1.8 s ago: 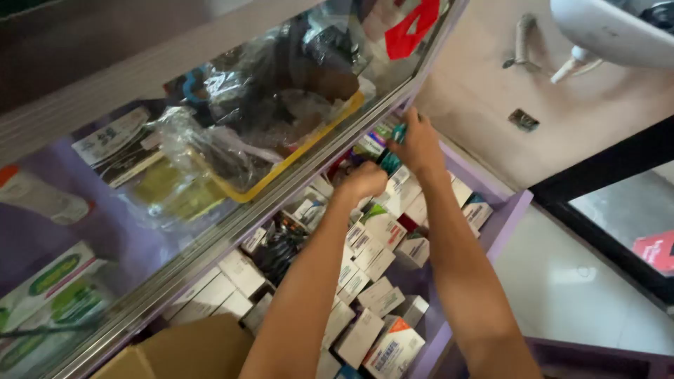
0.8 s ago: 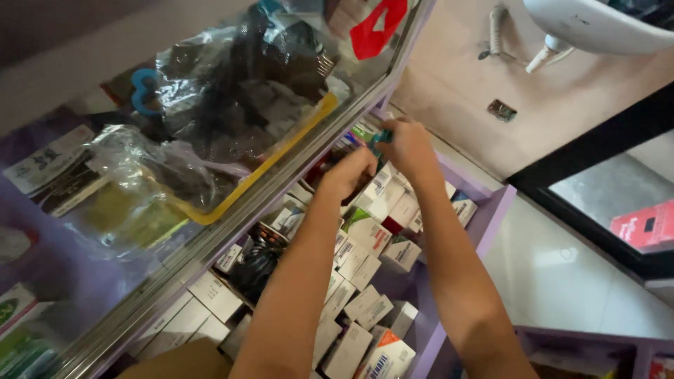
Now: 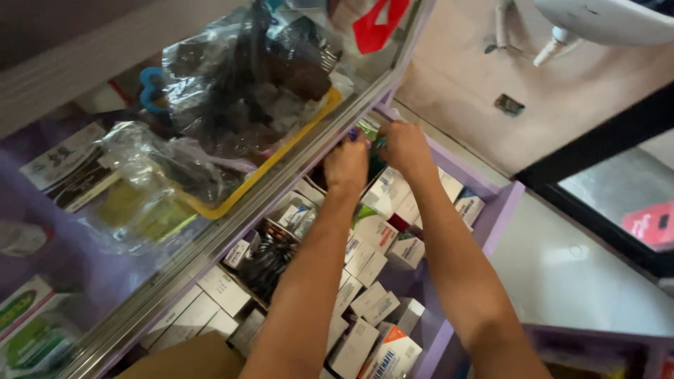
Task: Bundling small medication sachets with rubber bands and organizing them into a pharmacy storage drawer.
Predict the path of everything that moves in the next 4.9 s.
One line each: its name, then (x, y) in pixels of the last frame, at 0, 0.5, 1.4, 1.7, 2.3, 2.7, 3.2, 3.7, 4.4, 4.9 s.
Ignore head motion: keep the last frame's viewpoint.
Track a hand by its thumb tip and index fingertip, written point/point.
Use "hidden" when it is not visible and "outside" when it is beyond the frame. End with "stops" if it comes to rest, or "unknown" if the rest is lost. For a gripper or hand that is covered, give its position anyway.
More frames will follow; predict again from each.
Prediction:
dark teal sachet bundle: (377, 151) (375, 156) (373, 156) (379, 153) (381, 149) (386, 143) (389, 144) (376, 150) (360, 157) (360, 157)
left hand: (359, 144)/(357, 133) (357, 172)/(350, 165) (361, 171)/(342, 166) (360, 171)/(360, 174) (376, 156)/(376, 137) (377, 155)/(373, 143) (376, 152)/(388, 132) (381, 154)/(387, 137) (387, 144)/(378, 127) (375, 242)/(374, 228)
right hand: (379, 149)/(382, 139) (376, 156)/(377, 126) (376, 148)/(376, 132) (382, 129)/(392, 114) (389, 134)/(391, 132) (396, 121)/(403, 115) (396, 130)/(400, 129) (394, 124)/(400, 118) (397, 132)/(393, 119) (396, 140)/(407, 139)

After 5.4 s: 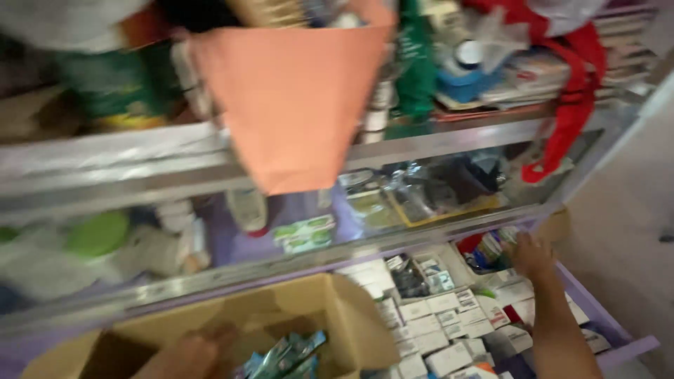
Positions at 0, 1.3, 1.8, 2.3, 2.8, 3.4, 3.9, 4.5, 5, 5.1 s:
bunch of light blue stick sachets: (284, 358) (284, 358) (254, 329) (252, 337) (260, 347) (266, 351) (265, 347) (269, 343) (275, 345) (274, 348)
right hand: (499, 245)/(511, 236) (260, 325)/(245, 312) (264, 321)/(262, 307) (242, 332)/(233, 314) (261, 362)/(254, 336) (267, 356)/(264, 341) (273, 335)/(272, 328) (280, 333)/(277, 326) stops

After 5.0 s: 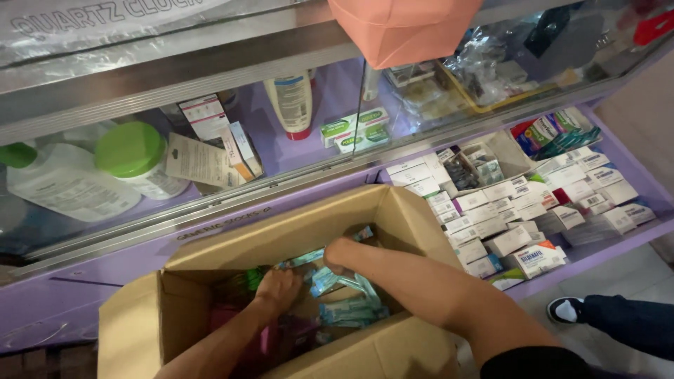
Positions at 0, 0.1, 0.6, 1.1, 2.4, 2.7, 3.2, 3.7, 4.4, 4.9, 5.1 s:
bunch of light blue stick sachets: (340, 290) (341, 292) (341, 299) (343, 300) (314, 295) (316, 295) (316, 298) (323, 289) (315, 280) (311, 255) (308, 255)
left hand: (291, 285)/(290, 277) (292, 288)/(291, 283) (299, 297)/(302, 267) (291, 291)/(293, 272) (268, 290)/(269, 289) (272, 290)/(276, 284) (278, 295)/(279, 285) (312, 315)/(302, 270) (308, 304)/(305, 275) (298, 278)/(297, 253) (297, 275)/(293, 248)
right hand: (354, 274)/(350, 271) (353, 276)/(348, 271) (353, 281)/(344, 273) (350, 276)/(335, 277) (341, 323)/(313, 256) (349, 300)/(319, 269) (351, 317)/(318, 271) (351, 303)/(331, 269) (339, 283)/(334, 276) (341, 267)/(333, 255) (335, 264)/(330, 255)

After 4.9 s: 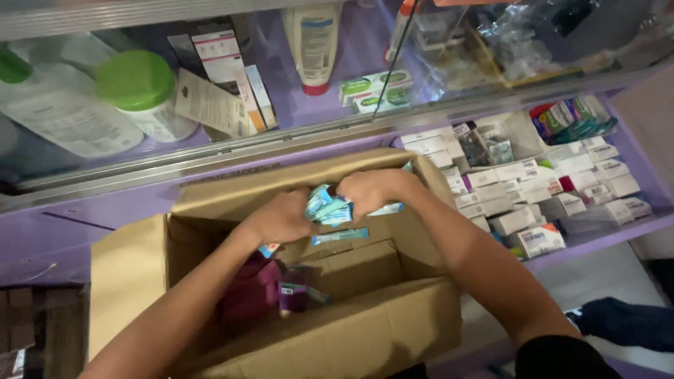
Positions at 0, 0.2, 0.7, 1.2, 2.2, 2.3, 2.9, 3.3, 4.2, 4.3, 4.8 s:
bunch of light blue stick sachets: (330, 208) (328, 208) (327, 198) (339, 220) (342, 226) (346, 223) (346, 219) (344, 220) (331, 229) (335, 239) (334, 255)
left hand: (314, 230)/(314, 205) (315, 227)/(312, 200) (314, 218)/(311, 184) (306, 227)/(311, 204) (318, 255)/(328, 205) (315, 265)/(341, 214) (329, 246)/(334, 208) (325, 232)/(327, 216) (343, 235)/(346, 220) (348, 244)/(349, 220) (300, 274)/(305, 242)
right hand: (359, 225)/(351, 212) (353, 221)/(348, 212) (350, 228)/(349, 213) (350, 219)/(348, 205) (358, 197)/(355, 192) (361, 203)/(356, 195) (360, 225)/(359, 219) (359, 222)/(358, 215) (347, 210)/(354, 183) (350, 216)/(356, 192) (354, 225)/(360, 208)

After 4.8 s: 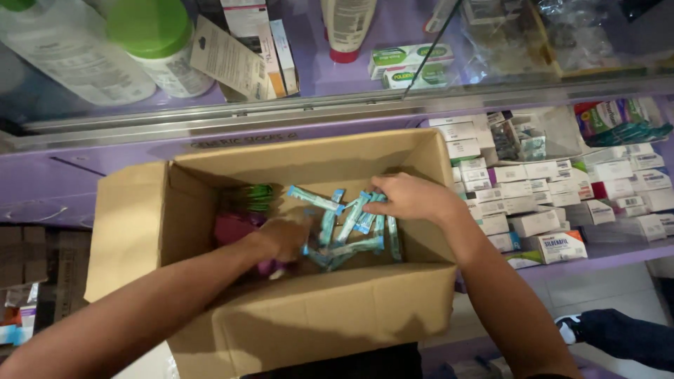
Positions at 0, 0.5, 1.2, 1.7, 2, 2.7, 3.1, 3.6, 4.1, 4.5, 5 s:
pink cloth: (240, 237) (248, 250) (344, 198) (347, 192) (353, 189) (371, 196) (367, 199) (299, 253) (322, 261) (349, 239) (350, 204)
left hand: (304, 252)/(312, 221) (294, 248)/(316, 216) (317, 207)/(319, 184) (276, 246)/(278, 239) (285, 234)/(282, 232) (283, 231)/(281, 231) (303, 224)/(290, 216) outside outside (286, 226)/(268, 203) (329, 228)/(346, 195)
right hand: (366, 211)/(373, 193) (367, 211)/(373, 195) (368, 211)/(370, 196) (366, 212)/(368, 199) (366, 212)/(367, 198) (366, 219)/(370, 203) (364, 216)/(369, 201) (360, 212)/(358, 200) (362, 218)/(360, 204) (358, 217)/(357, 200) (356, 220)/(358, 202)

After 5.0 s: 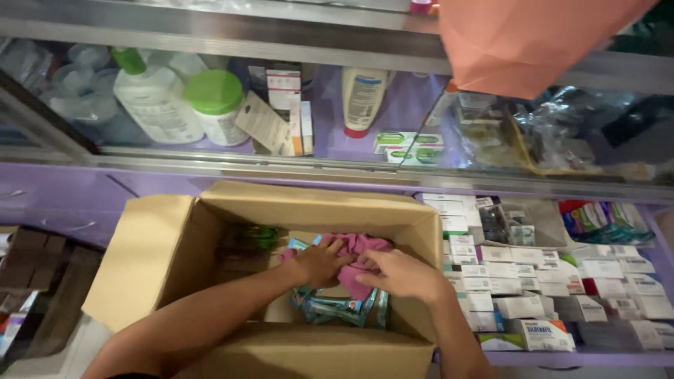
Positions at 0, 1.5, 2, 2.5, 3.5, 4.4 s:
left hand: (336, 286)/(355, 257) (313, 167)/(315, 172) (252, 176)/(262, 178) (266, 181)/(270, 182) (292, 195)/(288, 173) outside
right hand: (360, 279)/(364, 262) (380, 250)/(370, 238) (376, 247)/(366, 238) (376, 250)/(366, 240) (377, 252)/(366, 242) (374, 254)/(365, 245)

